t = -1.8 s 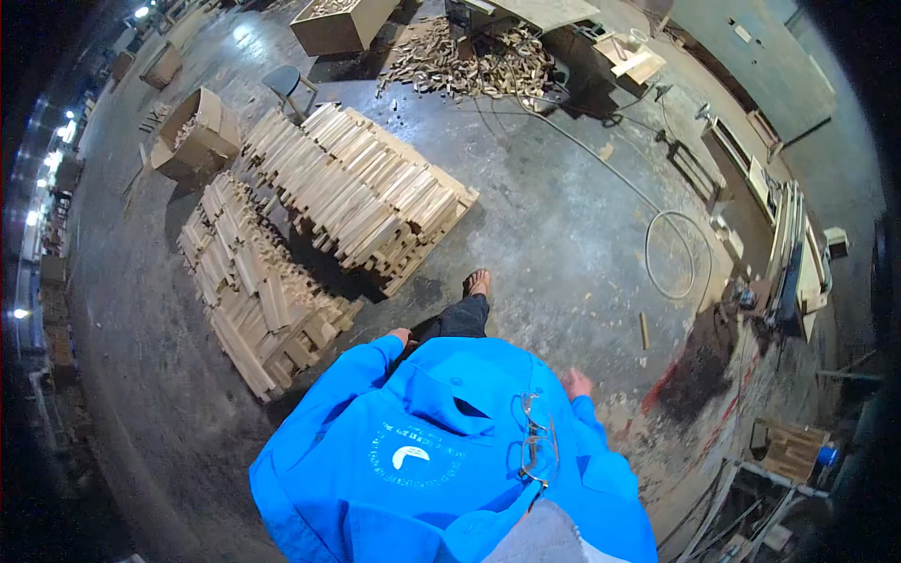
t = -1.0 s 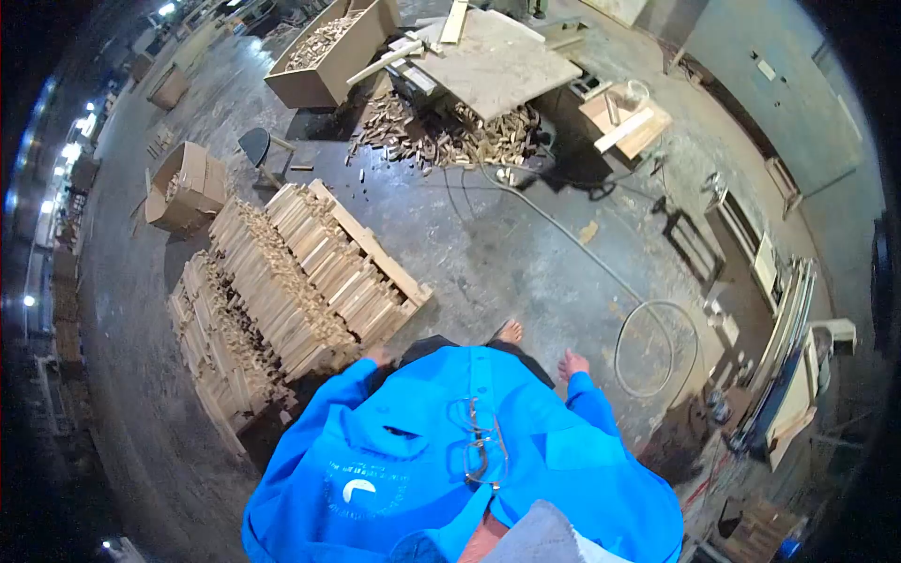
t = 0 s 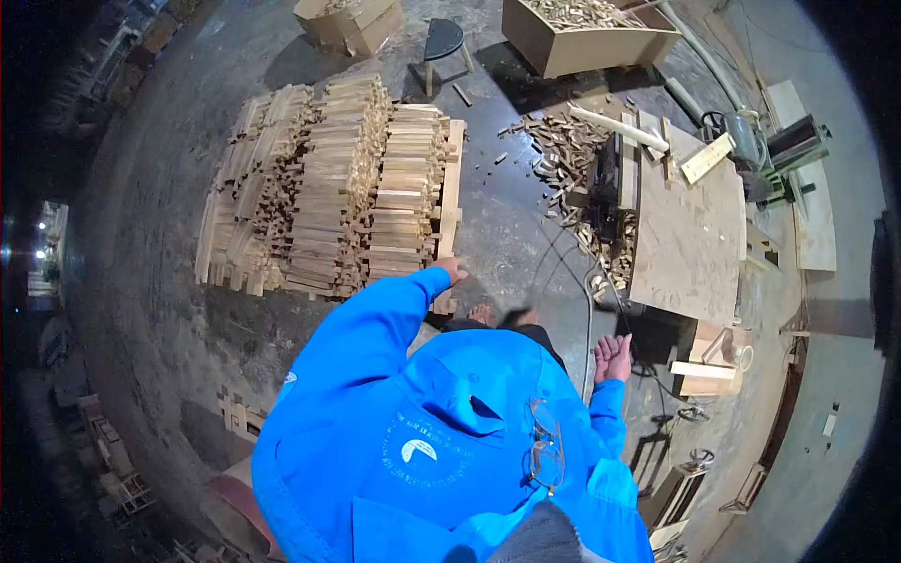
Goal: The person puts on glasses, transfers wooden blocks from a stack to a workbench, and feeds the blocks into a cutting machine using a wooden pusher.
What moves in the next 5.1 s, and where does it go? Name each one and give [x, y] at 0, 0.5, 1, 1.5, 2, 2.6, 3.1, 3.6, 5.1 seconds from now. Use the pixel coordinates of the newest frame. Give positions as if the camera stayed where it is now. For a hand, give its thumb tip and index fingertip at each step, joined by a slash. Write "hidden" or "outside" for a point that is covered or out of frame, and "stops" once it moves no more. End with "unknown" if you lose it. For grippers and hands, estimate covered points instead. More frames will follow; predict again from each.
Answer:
wooden pusher handle of the sliding saw table: [618, 128] [618, 128] [628, 131] [632, 137] [637, 143] [630, 139] [625, 138] [632, 137] [619, 104]
left hand: [469, 276]/[462, 265] [475, 224]/[466, 216] [599, 126]/[598, 112] [603, 123]/[597, 122] [610, 136]/[604, 126] [606, 132]/[601, 123] [599, 129]/[594, 120] [600, 128]/[597, 119] outside
right hand: [632, 335]/[618, 336] [639, 293]/[618, 296] [640, 294]/[623, 297] [627, 321]/[629, 314] [604, 264]/[594, 268] [573, 230]/[565, 225] [554, 238]/[551, 237] [563, 236]/[572, 235] [629, 142]/[639, 143]

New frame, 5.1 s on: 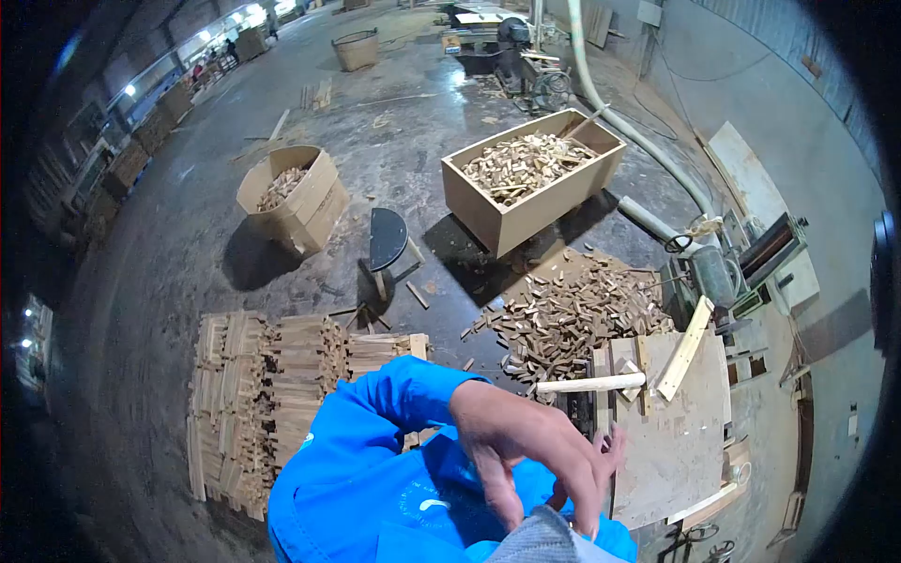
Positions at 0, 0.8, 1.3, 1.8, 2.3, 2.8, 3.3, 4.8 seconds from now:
metal-framed eyeglasses: hidden [549, 400] [544, 427] [562, 374] [530, 421] outside hidden hidden
left hand: [501, 535]/[583, 527] [537, 386]/[545, 358] [525, 403]/[522, 405] [512, 342]/[520, 337] [457, 410]/[453, 360] [341, 527]/[323, 496] outside/[338, 559] outside/[451, 555]
right hand: [601, 433]/[612, 424] [559, 418]/[556, 414] [561, 433]/[563, 424] [602, 375]/[604, 368] [661, 449]/[677, 417] outside/[701, 555] outside [577, 392]/[582, 370]

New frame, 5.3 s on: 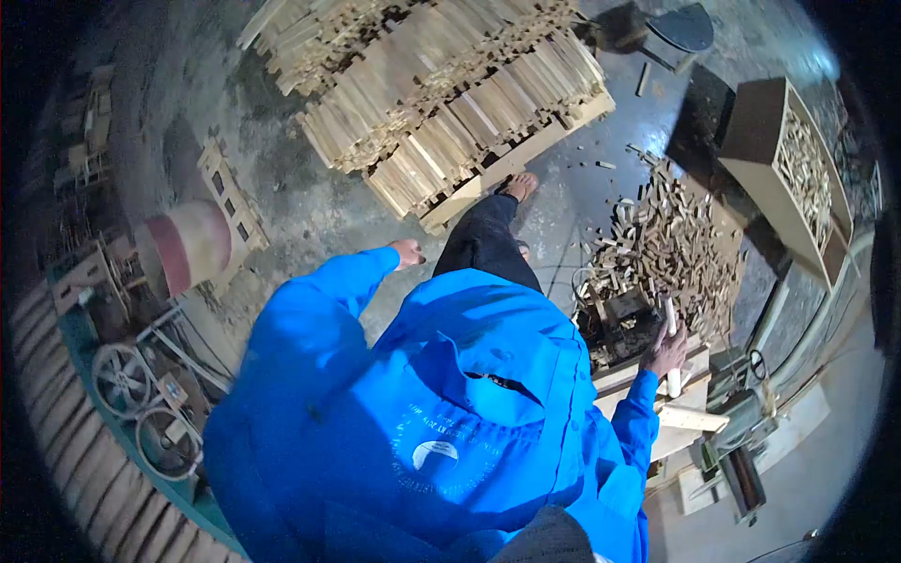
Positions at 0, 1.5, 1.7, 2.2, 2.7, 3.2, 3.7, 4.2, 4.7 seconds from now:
left hand: [425, 261]/[418, 255] [343, 219]/[343, 226] [357, 198]/[365, 211] [379, 188]/[387, 193] [381, 194]/[384, 197] stops
right hand: [666, 322]/[685, 320] [524, 272]/[539, 258] [423, 230]/[438, 228] [410, 195]/[415, 198] [411, 198]/[411, 200] [410, 198]/[410, 201] [403, 200]/[412, 201] [395, 198]/[404, 198] [389, 195]/[407, 202]

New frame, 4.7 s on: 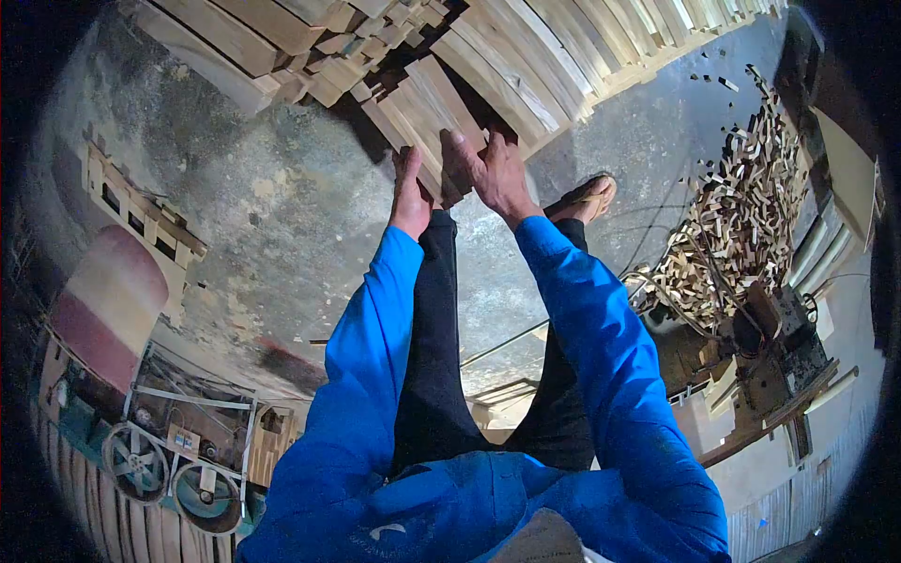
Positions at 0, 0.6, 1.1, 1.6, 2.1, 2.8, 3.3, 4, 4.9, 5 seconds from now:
bundle of wooden blocks: [425, 129] [425, 131] [422, 140] [421, 143] [485, 321] [797, 518] [782, 528] [728, 511] [711, 483] [712, 484]
left hand: [410, 150]/[412, 140] [409, 152]/[405, 142] [405, 156]/[415, 147] [401, 165]/[416, 155] [436, 342]/[459, 308] [787, 517]/[784, 482] [785, 538]/[804, 495] [736, 514]/[735, 487] [721, 482]/[720, 462] [722, 483]/[722, 465]
right hand: [454, 140]/[485, 145] [454, 128]/[465, 138] [447, 136]/[458, 134] [434, 161]/[447, 138] [510, 387]/[526, 282] [773, 556]/[792, 516] [770, 537]/[776, 513] [722, 519]/[727, 499] [707, 492]/[702, 474] [708, 493]/[703, 474]

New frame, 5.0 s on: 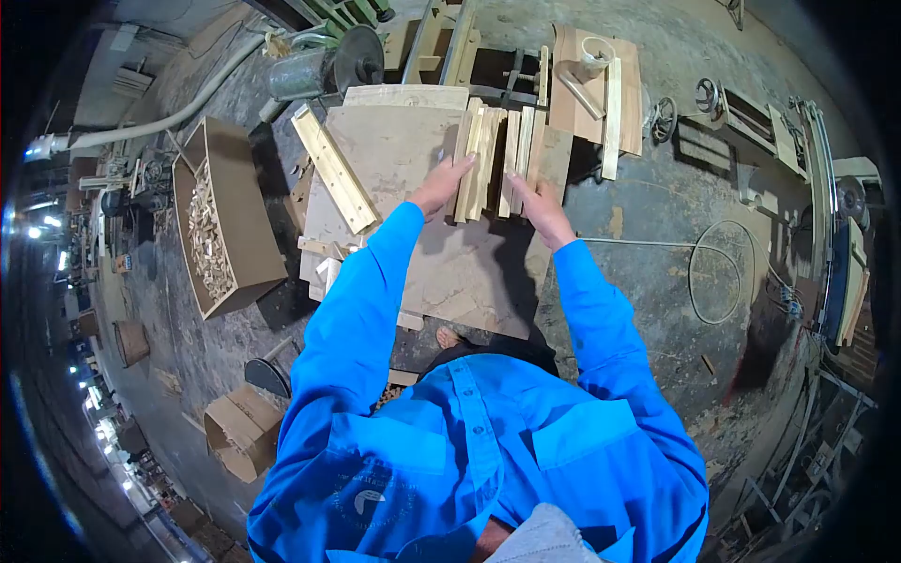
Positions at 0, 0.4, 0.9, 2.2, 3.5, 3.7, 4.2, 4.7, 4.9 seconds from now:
wooden pusher handle of the sliding saw table: [331, 274] [331, 274] [331, 274] [322, 320] [320, 298] [319, 295] [322, 271] [331, 230] [330, 227]
bundle of wooden blocks: [497, 160] [486, 163] [488, 163] [441, 163] stops
single wooden block: hidden hidden hidden [474, 196] [331, 151] [332, 145] [337, 124] [348, 91] [347, 88]
left hand: [474, 155]/[472, 157] [467, 159]/[458, 153] [451, 165]/[430, 151] [334, 323]/[318, 323] [332, 320]/[326, 328] [333, 318]/[327, 327] [335, 297]/[329, 309] [340, 257]/[334, 270] [338, 254]/[334, 264]
right hand: [510, 176]/[514, 173] [508, 183]/[530, 174] [503, 185]/[537, 160] [459, 251]/[465, 224] [331, 162]/[341, 151] [330, 157]/[339, 147] [335, 136]/[345, 131] [345, 102]/[354, 97] [347, 96]/[355, 90]

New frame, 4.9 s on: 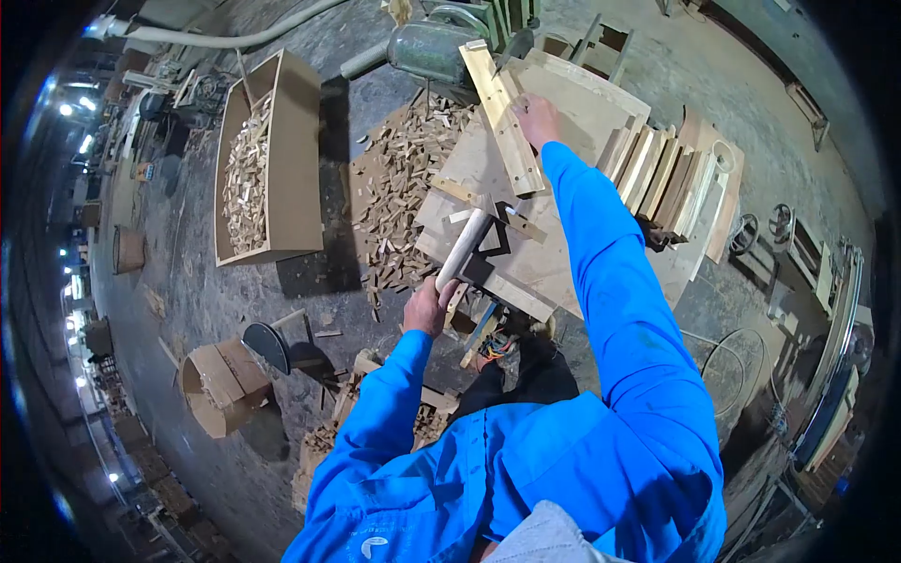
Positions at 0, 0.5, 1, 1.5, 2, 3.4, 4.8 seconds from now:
wooden pusher handle of the sliding saw table: [460, 253] [441, 290] [428, 313] [440, 293] [460, 254] [432, 311] [426, 309]
single wooden block: [515, 96] [507, 140] [476, 128] [489, 111] [512, 88] [478, 120] [432, 252]
left hand: [453, 283]/[437, 287] [435, 318]/[418, 324] [421, 340]/[406, 345] [433, 322]/[415, 328] [452, 285]/[434, 293] [425, 338]/[409, 340] [426, 324]/[414, 327]
right hand: [513, 105]/[521, 101] [508, 150]/[514, 145] [482, 142]/[485, 138] [492, 120]/[495, 116] [511, 90]/[515, 91] [477, 125]/[486, 127] [433, 249]/[434, 245]

